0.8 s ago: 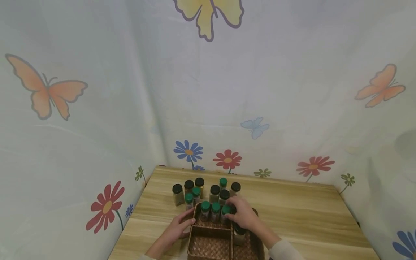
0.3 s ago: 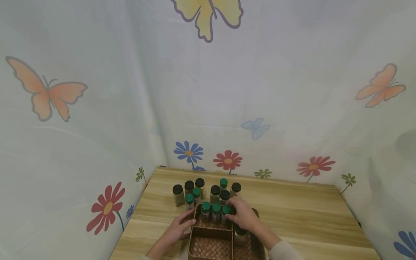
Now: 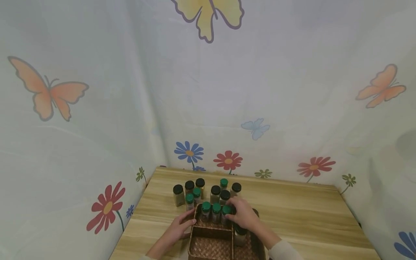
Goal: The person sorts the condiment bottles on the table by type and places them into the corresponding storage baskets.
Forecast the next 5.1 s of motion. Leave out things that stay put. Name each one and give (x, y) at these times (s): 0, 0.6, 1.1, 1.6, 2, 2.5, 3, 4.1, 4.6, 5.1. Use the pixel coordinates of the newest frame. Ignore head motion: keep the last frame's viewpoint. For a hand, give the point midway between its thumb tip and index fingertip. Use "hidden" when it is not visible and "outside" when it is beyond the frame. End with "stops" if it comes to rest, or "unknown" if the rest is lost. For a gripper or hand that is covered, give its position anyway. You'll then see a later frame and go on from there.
black-capped jar of beige spice: (235, 191) (235, 191) (236, 192) (236, 194) (238, 195) (249, 190) (256, 203) (254, 232) stops
right hand: (221, 209) (233, 183) (232, 186) (231, 189) (234, 190) (246, 184) (253, 198) (248, 227) (247, 226) (249, 222)

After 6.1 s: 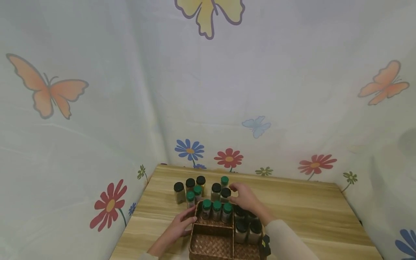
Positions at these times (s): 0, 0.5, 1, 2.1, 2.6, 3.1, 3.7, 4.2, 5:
black-capped spice jar: (225, 195) (226, 195) (233, 190) (246, 240) (241, 248) stops
right hand: (224, 191) (220, 192) (228, 185) (240, 233) (235, 242) (234, 240) (234, 240) (237, 236) (238, 200)

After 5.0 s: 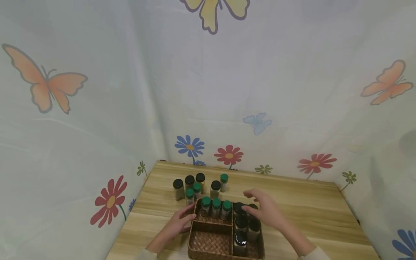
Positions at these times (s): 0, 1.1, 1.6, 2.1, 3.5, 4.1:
green-capped spice bottle: (224, 182) (224, 182) (229, 186) (236, 188) (226, 216) (226, 216)
right hand: (237, 198) (219, 178) (224, 181) (232, 184) (220, 214) (247, 199)

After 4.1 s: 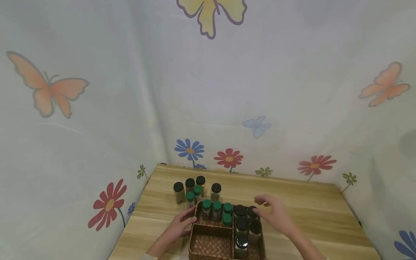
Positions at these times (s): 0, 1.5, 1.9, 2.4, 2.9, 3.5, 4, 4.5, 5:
black-capped jar of green spice: (179, 192) (179, 192) (179, 192) (179, 193) (174, 196) (194, 219) (200, 238) stops
left hand: (192, 210) (180, 199) (172, 184) (176, 186) (171, 189) (191, 211) (200, 230) stops
right hand: (248, 203) (255, 218) stops

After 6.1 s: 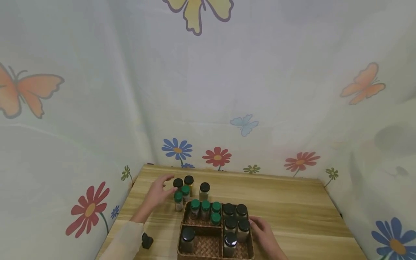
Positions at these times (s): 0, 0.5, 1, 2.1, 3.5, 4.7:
black-capped jar of brown spice: (178, 185) (178, 185) (174, 184) (198, 205) (208, 242) (208, 243)
left hand: (173, 180) (176, 179) (173, 178) (198, 195) (208, 236) (178, 191)

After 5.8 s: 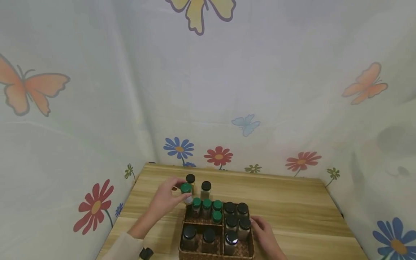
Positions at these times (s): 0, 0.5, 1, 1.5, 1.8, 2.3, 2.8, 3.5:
green-capped spice bottle: (187, 194) (204, 211) (206, 217) stops
green-capped spice bottle: (188, 191) (188, 191) (188, 191) (188, 191) (188, 191) (188, 191) (185, 190) (192, 205)
left hand: (186, 187) (203, 204) (206, 214) (203, 207) (192, 190) (186, 186) (183, 183) (192, 198)

